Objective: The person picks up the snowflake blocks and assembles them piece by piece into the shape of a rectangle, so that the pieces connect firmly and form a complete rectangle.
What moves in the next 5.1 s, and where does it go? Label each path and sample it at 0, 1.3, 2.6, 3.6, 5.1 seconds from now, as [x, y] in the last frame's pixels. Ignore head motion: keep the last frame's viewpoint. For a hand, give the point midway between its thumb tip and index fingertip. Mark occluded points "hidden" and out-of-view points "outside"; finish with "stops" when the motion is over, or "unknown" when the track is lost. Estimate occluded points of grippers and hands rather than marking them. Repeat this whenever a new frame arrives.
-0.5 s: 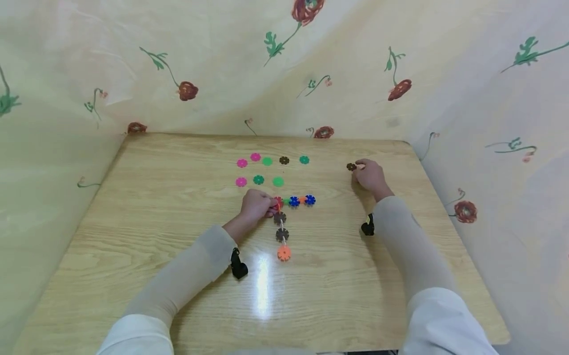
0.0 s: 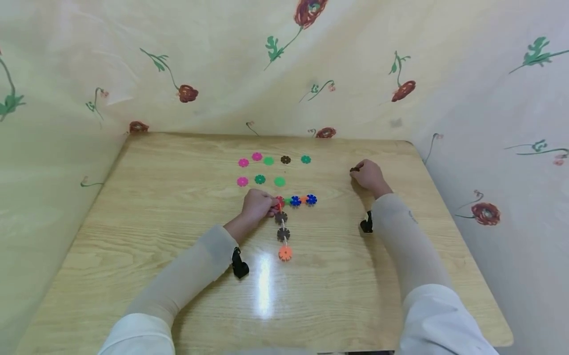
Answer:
brown snowflake block: hidden [332, 195] [322, 197] stops

